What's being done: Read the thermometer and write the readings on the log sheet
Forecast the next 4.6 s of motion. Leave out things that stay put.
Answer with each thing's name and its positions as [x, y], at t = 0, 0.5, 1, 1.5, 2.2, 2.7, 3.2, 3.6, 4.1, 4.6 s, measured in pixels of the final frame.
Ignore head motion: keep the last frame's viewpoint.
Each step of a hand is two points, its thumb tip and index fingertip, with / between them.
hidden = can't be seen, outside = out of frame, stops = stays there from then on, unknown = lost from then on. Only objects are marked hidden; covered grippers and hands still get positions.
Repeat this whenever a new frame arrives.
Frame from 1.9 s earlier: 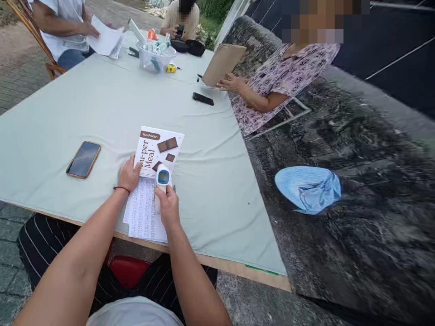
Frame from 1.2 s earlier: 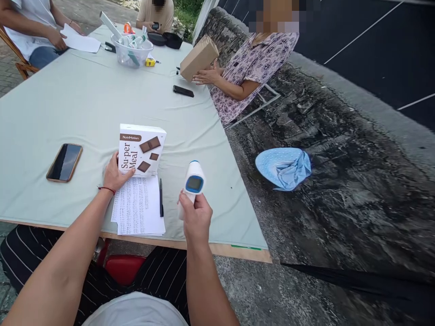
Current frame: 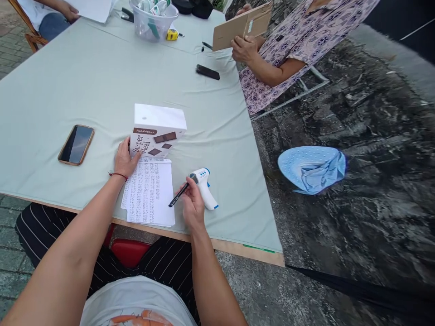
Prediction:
black pen: [181, 193] [190, 213] [184, 210] [181, 210] [180, 210] [181, 209] stops
right hand: [182, 191]/[182, 180] [172, 199]/[168, 194] [164, 203]/[164, 204] stops

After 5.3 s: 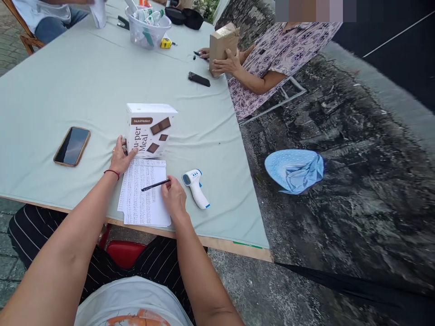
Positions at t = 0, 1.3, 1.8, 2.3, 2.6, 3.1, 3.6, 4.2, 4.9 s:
white and blue infrared thermometer: [196, 187] [157, 162] [161, 164] [206, 182] [198, 186] [200, 191] stops
white Super Meal box: [150, 130] [154, 135] [153, 135] [151, 133] [152, 134] [153, 132] [160, 136] stops
black pen: [156, 185] [148, 177] [148, 177] [148, 177] [148, 177] [148, 177] [167, 178] [181, 209] [178, 209]
left hand: [137, 151]/[122, 134] [134, 145]/[132, 144] [134, 145]/[132, 143] [136, 145]/[132, 141] [137, 146]/[132, 142] [137, 148]/[129, 138] [140, 153]/[135, 144] stops
right hand: [165, 184]/[166, 176] [153, 166]/[153, 171] [155, 170]/[157, 175] [194, 190]/[192, 190] [191, 190]/[201, 185] [178, 184]/[177, 177] [171, 188]/[170, 188] [161, 203]/[162, 207] [160, 205]/[161, 208]

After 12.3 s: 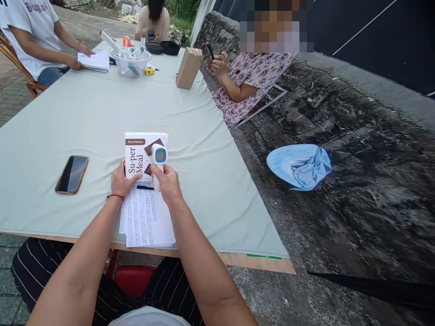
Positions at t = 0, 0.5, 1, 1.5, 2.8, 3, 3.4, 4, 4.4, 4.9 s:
white and blue infrared thermometer: [158, 161] [205, 197] [199, 201] [203, 205] stops
white Super Meal box: [145, 155] [141, 153] [140, 153] hidden [154, 153] stops
black pen: [150, 187] [150, 187] [150, 187] [150, 187] [180, 233] stops
right hand: [151, 165]/[153, 171] [196, 205]/[195, 205] [194, 207]/[195, 200] [180, 196]/[180, 187] [164, 226]/[165, 229] stops

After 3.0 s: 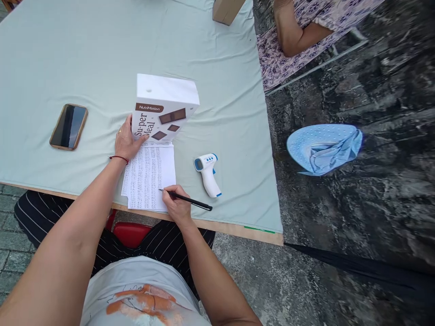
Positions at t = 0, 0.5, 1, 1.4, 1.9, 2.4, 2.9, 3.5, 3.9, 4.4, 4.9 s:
white and blue infrared thermometer: [207, 175] [207, 175] [207, 175] [207, 175] [207, 175] [207, 175] [207, 175] [207, 175] [207, 175] [190, 146] [168, 117]
white Super Meal box: [164, 110] [163, 109] [163, 110] [164, 109] [164, 109] [164, 109] [165, 109] [156, 106] [156, 112] stops
black pen: [186, 199] [185, 200] [185, 199] [186, 199] [187, 199] [186, 200] [187, 200] [165, 178] [152, 165] stops
left hand: [147, 137]/[135, 113] [147, 137]/[135, 114] [147, 137]/[134, 113] [147, 137]/[134, 113] [147, 137]/[135, 114] [147, 137]/[134, 114] [148, 137]/[134, 114] [137, 126]/[124, 112] [137, 126]/[125, 116] [136, 127]/[128, 118] [136, 126]/[131, 119]
right hand: [164, 191]/[164, 194] [164, 191]/[164, 194] [165, 191]/[165, 193] [165, 191]/[165, 193] [166, 191]/[166, 193] [166, 191]/[166, 194] [167, 191]/[167, 194] [178, 175]/[173, 171] [185, 170]/[187, 158] [182, 157]/[181, 156] [162, 119]/[160, 126]

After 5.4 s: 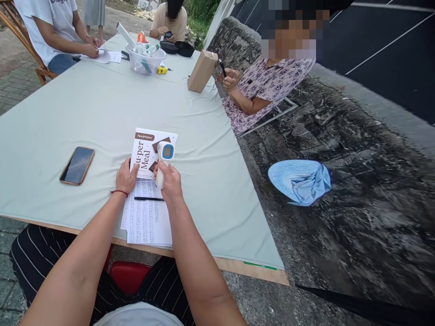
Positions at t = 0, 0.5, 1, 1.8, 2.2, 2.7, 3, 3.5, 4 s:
white and blue infrared thermometer: [164, 158] [207, 186] [199, 200] [207, 206] stops
black pen: [151, 198] [151, 198] [151, 198] [150, 199] [195, 193] [197, 208] [196, 208] [198, 204] [203, 208]
left hand: [138, 163]/[134, 157] [139, 165]/[131, 156] [143, 172]/[130, 153] stops
right hand: [159, 160]/[159, 166] [194, 197]/[189, 198] [195, 207]/[201, 199] [161, 202]/[156, 200] [177, 199]/[175, 200] [172, 199]/[172, 199] [171, 200]/[170, 200] [172, 198]/[169, 202] [176, 200]/[174, 203]

